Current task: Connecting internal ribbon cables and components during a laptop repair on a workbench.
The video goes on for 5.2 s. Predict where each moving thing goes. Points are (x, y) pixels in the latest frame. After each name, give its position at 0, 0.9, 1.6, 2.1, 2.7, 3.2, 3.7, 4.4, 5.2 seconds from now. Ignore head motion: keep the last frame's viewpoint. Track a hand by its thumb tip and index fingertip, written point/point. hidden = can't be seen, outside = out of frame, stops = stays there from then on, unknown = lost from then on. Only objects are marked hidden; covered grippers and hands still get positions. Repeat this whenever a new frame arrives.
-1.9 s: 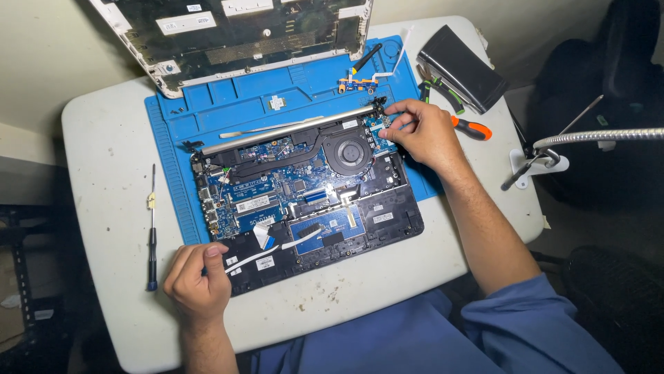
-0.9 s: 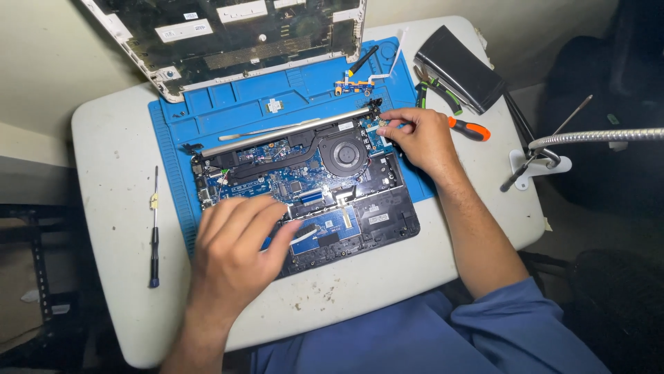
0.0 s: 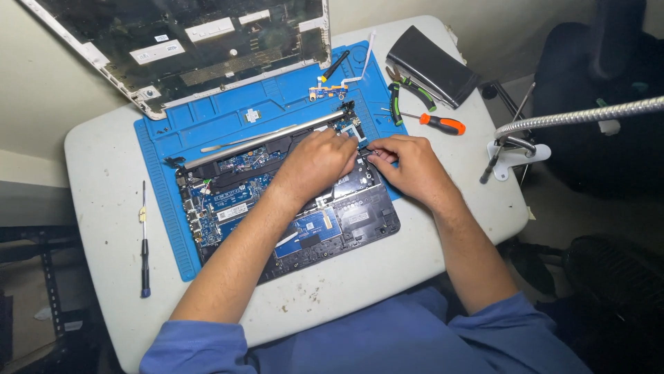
left hand: (357, 152)/(353, 147) (354, 157)/(350, 141) (355, 162)/(352, 146) (357, 167)/(350, 150) (336, 162)/(334, 144) (216, 196)/(214, 192) (224, 197)/(222, 192) (235, 199)/(234, 193) (243, 200)/(242, 194)
right hand: (374, 158)/(369, 146) (376, 154)/(368, 146) (375, 165)/(370, 159) (375, 166)/(370, 160) (357, 155)/(351, 119) (358, 160)/(353, 123) (355, 157)/(350, 130) (351, 158)/(347, 132) (350, 158)/(349, 136)

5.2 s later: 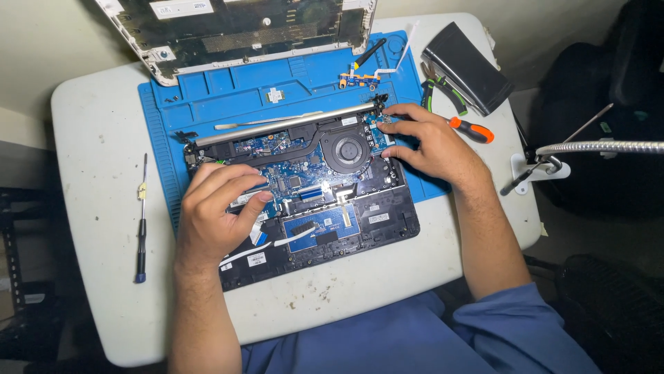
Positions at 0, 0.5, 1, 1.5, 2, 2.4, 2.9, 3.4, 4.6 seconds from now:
small blue circuit board: (381, 133) (381, 133) (381, 133) (380, 132) (382, 133) (386, 133) (402, 120) (403, 127) (396, 126)
left hand: (271, 189)/(267, 181) (281, 193)/(275, 185) (285, 195)/(279, 186) (289, 195)/(281, 186) (292, 197)/(286, 189) (295, 197)/(289, 189) (335, 176)/(343, 161) (351, 144)/(368, 128) (354, 143)/(377, 126)
right hand: (379, 154)/(380, 131) (380, 151)/(378, 132) (383, 152)/(380, 131) (381, 151)/(381, 131) (383, 156)/(380, 132) (390, 151)/(387, 116) (404, 140)/(407, 106) (404, 144)/(406, 110) (400, 143)/(401, 108)

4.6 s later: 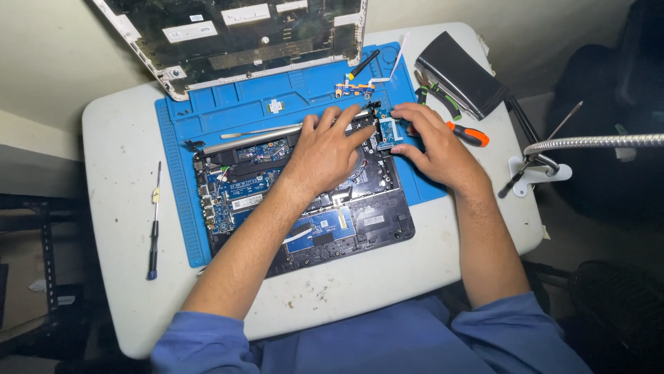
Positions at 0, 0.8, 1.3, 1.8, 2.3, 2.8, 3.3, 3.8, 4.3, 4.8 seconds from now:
small blue circuit board: (388, 131) (386, 134) (383, 137) (378, 139) (375, 139) stops
left hand: (349, 149)/(371, 132) (342, 145)/(361, 134) (334, 141)/(353, 129) (252, 174)/(277, 158) (260, 176)/(283, 165) (264, 177)/(287, 166) (269, 178)/(288, 167) (272, 179)/(291, 169) (296, 189)/(317, 181) (243, 195)/(259, 180)
right hand: (392, 148)/(391, 114) (390, 151)/(390, 117) (388, 152)/(386, 121) (379, 156)/(374, 132) (377, 156)/(371, 133) (375, 156)/(371, 127) (375, 155)/(370, 132) (378, 153)/(372, 136) (377, 151)/(372, 136) (379, 146)/(372, 136)

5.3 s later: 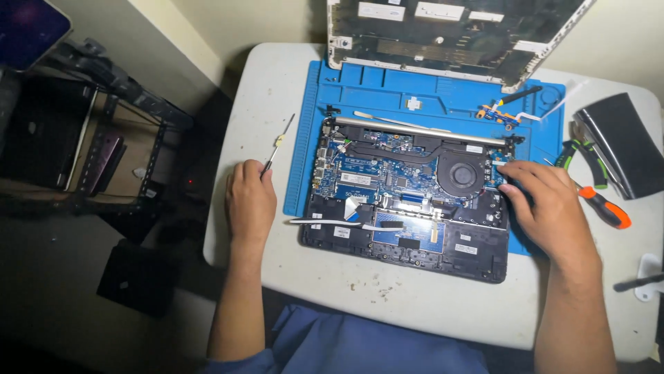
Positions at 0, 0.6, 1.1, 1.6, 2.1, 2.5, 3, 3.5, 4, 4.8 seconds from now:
long black-handled screwdriver with yellow tape: (270, 161) (424, 219) (438, 231) (440, 235) (432, 234) (419, 235) (419, 246) (418, 244) (445, 204) (511, 141)
left hand: (268, 174)/(263, 173) (397, 230)/(392, 222) (404, 238)/(407, 235) (409, 248)/(411, 243) (406, 248)/(404, 241) (390, 245)/(391, 236) (392, 251)/(391, 246) (392, 246)/(391, 244) (419, 197)/(422, 197) (506, 104)/(491, 120)
right hand: (505, 186)/(501, 170) (452, 229)/(475, 220) (467, 230)/(465, 227) (468, 235)/(461, 231) (477, 247)/(472, 242) (507, 238)/(534, 241) (498, 242)/(538, 241) (495, 243)/(543, 246) (504, 229)/(552, 199) (507, 188)/(505, 169)

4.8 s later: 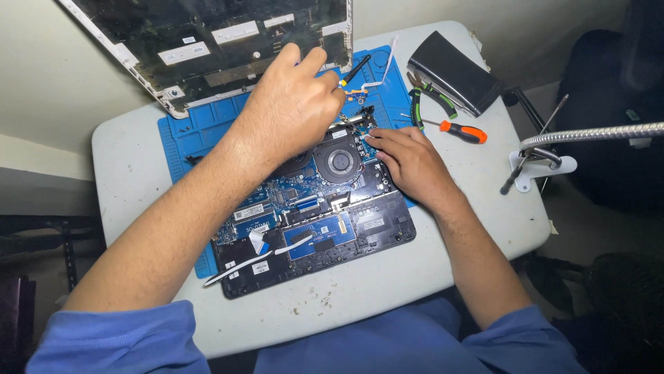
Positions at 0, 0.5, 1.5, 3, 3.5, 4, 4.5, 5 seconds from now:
long black-handled screwdriver with yellow tape: (345, 117) (351, 119) hidden hidden hidden (362, 123) (362, 118) (362, 116)
left hand: (321, 90)/(318, 108) (337, 88)/(331, 108) (355, 85)/(340, 103) (352, 87)/(346, 109) (358, 85)/(345, 110) (382, 114)/(360, 87) (381, 93)/(363, 80) (367, 85)/(353, 81)

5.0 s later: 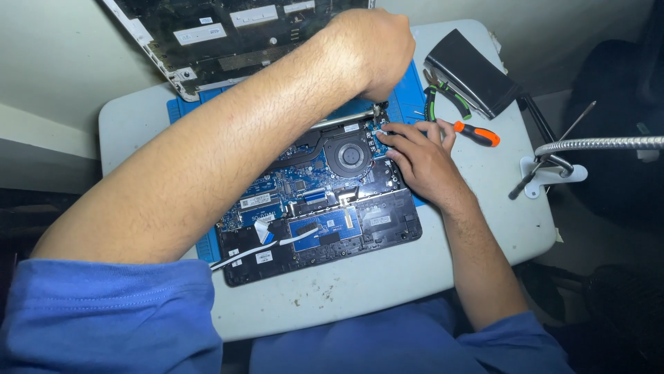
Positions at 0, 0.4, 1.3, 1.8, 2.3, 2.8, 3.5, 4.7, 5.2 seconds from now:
long black-handled screwdriver with yellow tape: (377, 109) (376, 112) (330, 140) (332, 192) (332, 204) (331, 207) (328, 210) (318, 216) (314, 219)
left hand: (384, 78)/(371, 73) (386, 83)/(372, 73) (316, 140)/(303, 164) (317, 194)/(311, 215) (324, 213)/(326, 217) (323, 218)/(327, 222) (325, 218)/(323, 214) (308, 232)/(303, 223) (301, 228)/(305, 232)
right hand: (389, 151)/(378, 138) (389, 152)/(378, 138) (374, 158)/(381, 140) (358, 184)/(364, 175) (357, 184)/(359, 182) (357, 187)/(355, 186) (348, 192)/(346, 196) (381, 170)/(380, 174) (372, 181)/(373, 182)

